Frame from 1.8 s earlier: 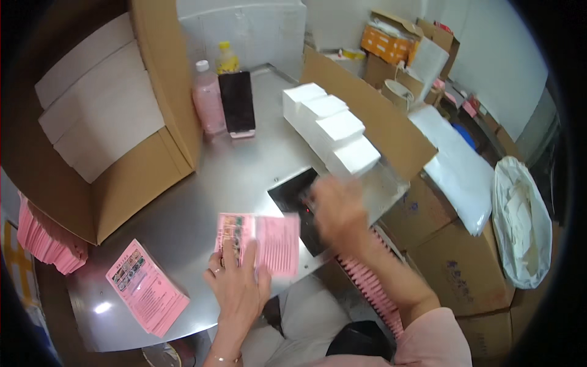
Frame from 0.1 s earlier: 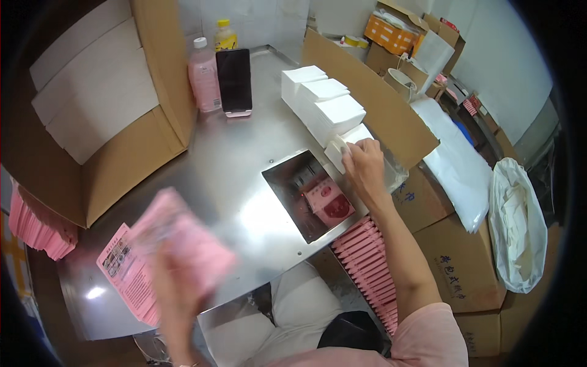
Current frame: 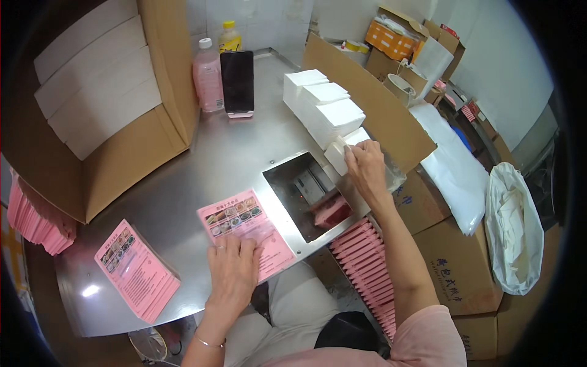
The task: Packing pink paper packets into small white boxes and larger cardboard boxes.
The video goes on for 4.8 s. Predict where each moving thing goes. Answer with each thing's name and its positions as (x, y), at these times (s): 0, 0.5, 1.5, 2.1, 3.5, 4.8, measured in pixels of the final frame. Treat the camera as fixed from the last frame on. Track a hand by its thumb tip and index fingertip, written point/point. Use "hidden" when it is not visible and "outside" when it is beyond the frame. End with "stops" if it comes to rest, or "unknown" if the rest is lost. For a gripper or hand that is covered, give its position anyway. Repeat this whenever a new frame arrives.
pink printed paper packet: (245, 234) (258, 234) (248, 227) (274, 202) hidden hidden
folded white tissues: (353, 142) (254, 263) hidden hidden hidden hidden
folded white tissues: hidden (347, 147) (360, 141) hidden hidden hidden
clear plastic bag: hidden hidden hidden hidden (341, 87) (153, 208)
left hand: (256, 254)/(249, 248) (256, 271)/(247, 239) (248, 252)/(232, 228) (243, 269)/(234, 232) (121, 268)/(107, 253) (169, 230)/(159, 217)
right hand: (346, 153)/(348, 150) (276, 260)/(262, 246) (346, 163)/(345, 151) (270, 203)/(270, 194) (301, 119)/(300, 123) (195, 204)/(196, 172)

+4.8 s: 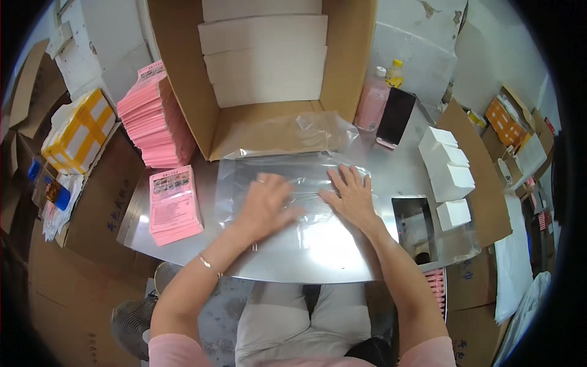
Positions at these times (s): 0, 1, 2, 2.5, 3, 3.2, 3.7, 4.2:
clear plastic bag: (292, 179) (242, 233) (264, 200) (301, 203) (360, 236) outside stops
left hand: (293, 204)/(289, 189) (275, 251)/(283, 236) (224, 217)/(230, 205) (206, 207)/(214, 206) (245, 196)/(250, 185) (359, 296)/(366, 293) outside outside
right hand: (321, 195)/(332, 170) (309, 215)/(307, 203) (382, 203)/(380, 199) (366, 204)/(362, 206) outside outside outside outside

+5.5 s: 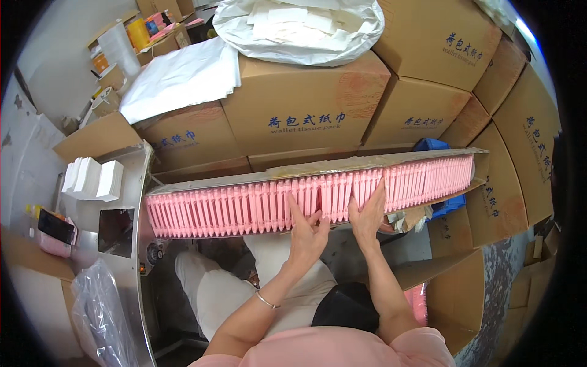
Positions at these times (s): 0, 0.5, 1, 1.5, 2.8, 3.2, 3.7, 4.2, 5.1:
clear plastic bag: (103, 314) (103, 314) (103, 314) (103, 314) (103, 314) (103, 314) (67, 343) (78, 345) (88, 322)
row of pink packets: (326, 197) (325, 198) (319, 200) (294, 203) (119, 341) (104, 337) (96, 340) (80, 331) (81, 316)
left hand: (326, 221)/(288, 197) (299, 226)/(288, 205) (276, 224)/(258, 206) (241, 220)/(216, 207) outside outside outside outside (233, 273)/(237, 262)

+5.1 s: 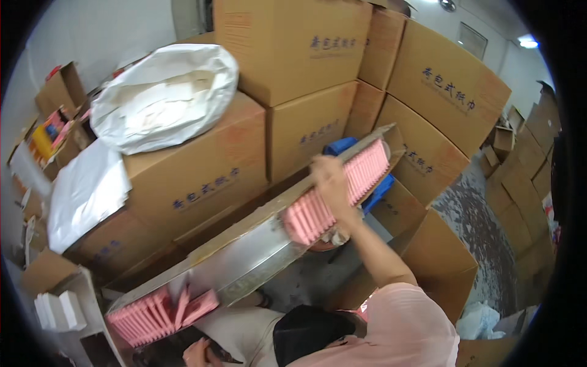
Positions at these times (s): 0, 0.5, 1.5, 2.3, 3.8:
row of pink packets: (332, 195) (348, 213) (239, 263) (239, 260) (231, 266)
left hand: (208, 353)/(204, 342) (284, 281)/(261, 262) (216, 289)/(172, 285) (210, 288)/(171, 282) (203, 289)/(165, 283)
right hand: (311, 175)/(313, 167) (389, 152)/(391, 139) (297, 225)/(306, 205) (234, 283)/(234, 265) (279, 242)/(283, 218)

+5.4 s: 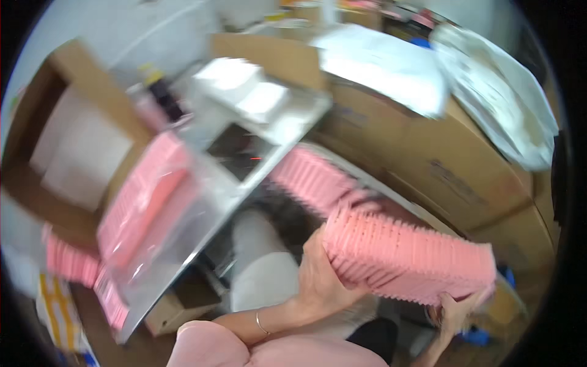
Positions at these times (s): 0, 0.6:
row of pink packets: (408, 259) (169, 262)
left hand: (353, 275)/(314, 225) (164, 308)/(129, 296)
right hand: (444, 292)/(487, 270) (199, 243)/(209, 183)

